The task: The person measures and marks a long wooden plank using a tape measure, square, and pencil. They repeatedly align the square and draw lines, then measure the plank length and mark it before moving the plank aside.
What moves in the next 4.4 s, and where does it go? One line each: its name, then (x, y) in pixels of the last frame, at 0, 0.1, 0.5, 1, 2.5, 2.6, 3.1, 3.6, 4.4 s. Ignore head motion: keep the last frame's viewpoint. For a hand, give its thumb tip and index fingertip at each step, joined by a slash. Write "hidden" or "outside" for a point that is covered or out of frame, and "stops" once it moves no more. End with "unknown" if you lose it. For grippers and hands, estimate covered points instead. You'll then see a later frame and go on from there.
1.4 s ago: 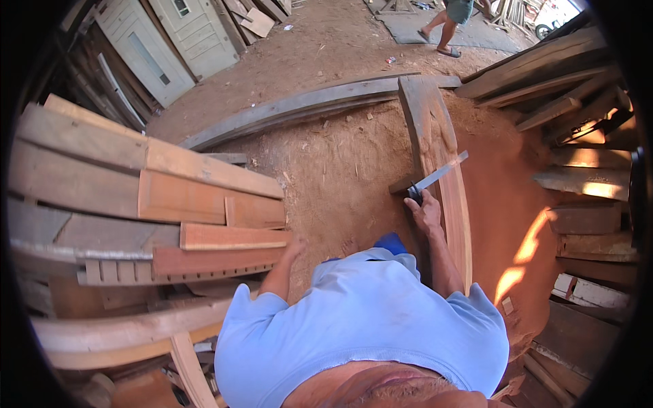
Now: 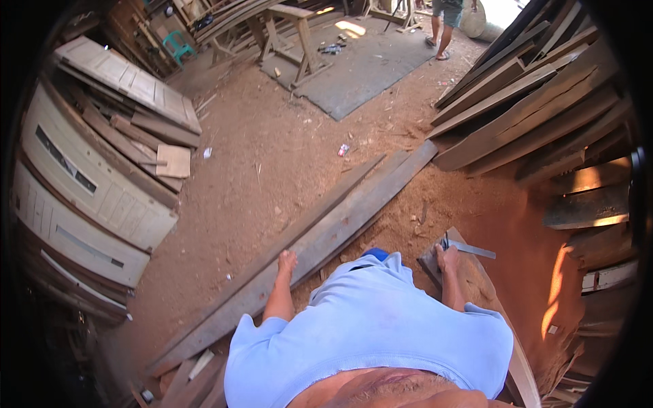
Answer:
metal try square with black handle: (458, 247) (452, 230) (391, 170) (399, 114) (435, 47) (440, 56) (453, 61) (463, 10) (475, 28)
left hand: (294, 252)/(295, 258) (297, 250)/(298, 256) (306, 214)/(307, 219) (316, 182)/(315, 186) (359, 57)/(357, 59) (371, 45)/(369, 47) (408, 21)/(407, 23) (406, 30)/(407, 31) (430, 4)/(430, 6)
right hand: (437, 245)/(448, 249) (431, 234)/(442, 238) (390, 177)/(396, 182) (395, 114)/(396, 122) (423, 45)/(427, 50) (429, 53)/(432, 59) (453, 60)/(454, 64) (459, 10)/(462, 14) (470, 27)/(471, 29)

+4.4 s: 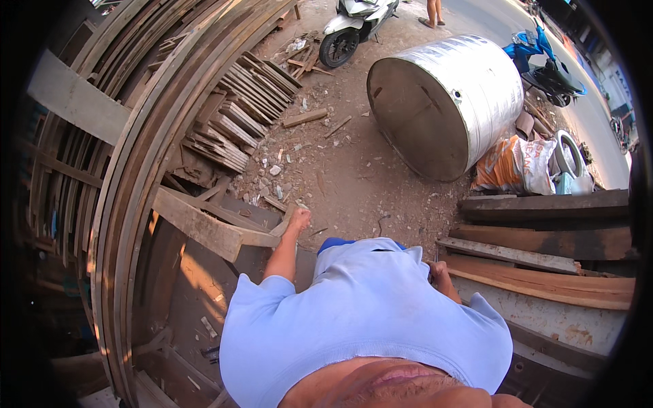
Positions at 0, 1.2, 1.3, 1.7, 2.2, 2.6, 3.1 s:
metal try square with black handle: (437, 255) (381, 46) (390, 50) (405, 64) (426, 48) (457, 37) (470, 52)
left hand: (308, 214)/(308, 215) (316, 98)/(312, 101) (315, 101)/(312, 104) (327, 59)/(324, 63) (408, 45)/(407, 47) (429, 40)/(427, 41) (447, 31)/(446, 32)
right hand: (423, 266)/(425, 272) (378, 46)/(380, 52) (388, 51)/(389, 56) (398, 63)/(399, 68) (420, 47)/(421, 51) (453, 36)/(452, 39) (471, 51)/(470, 51)

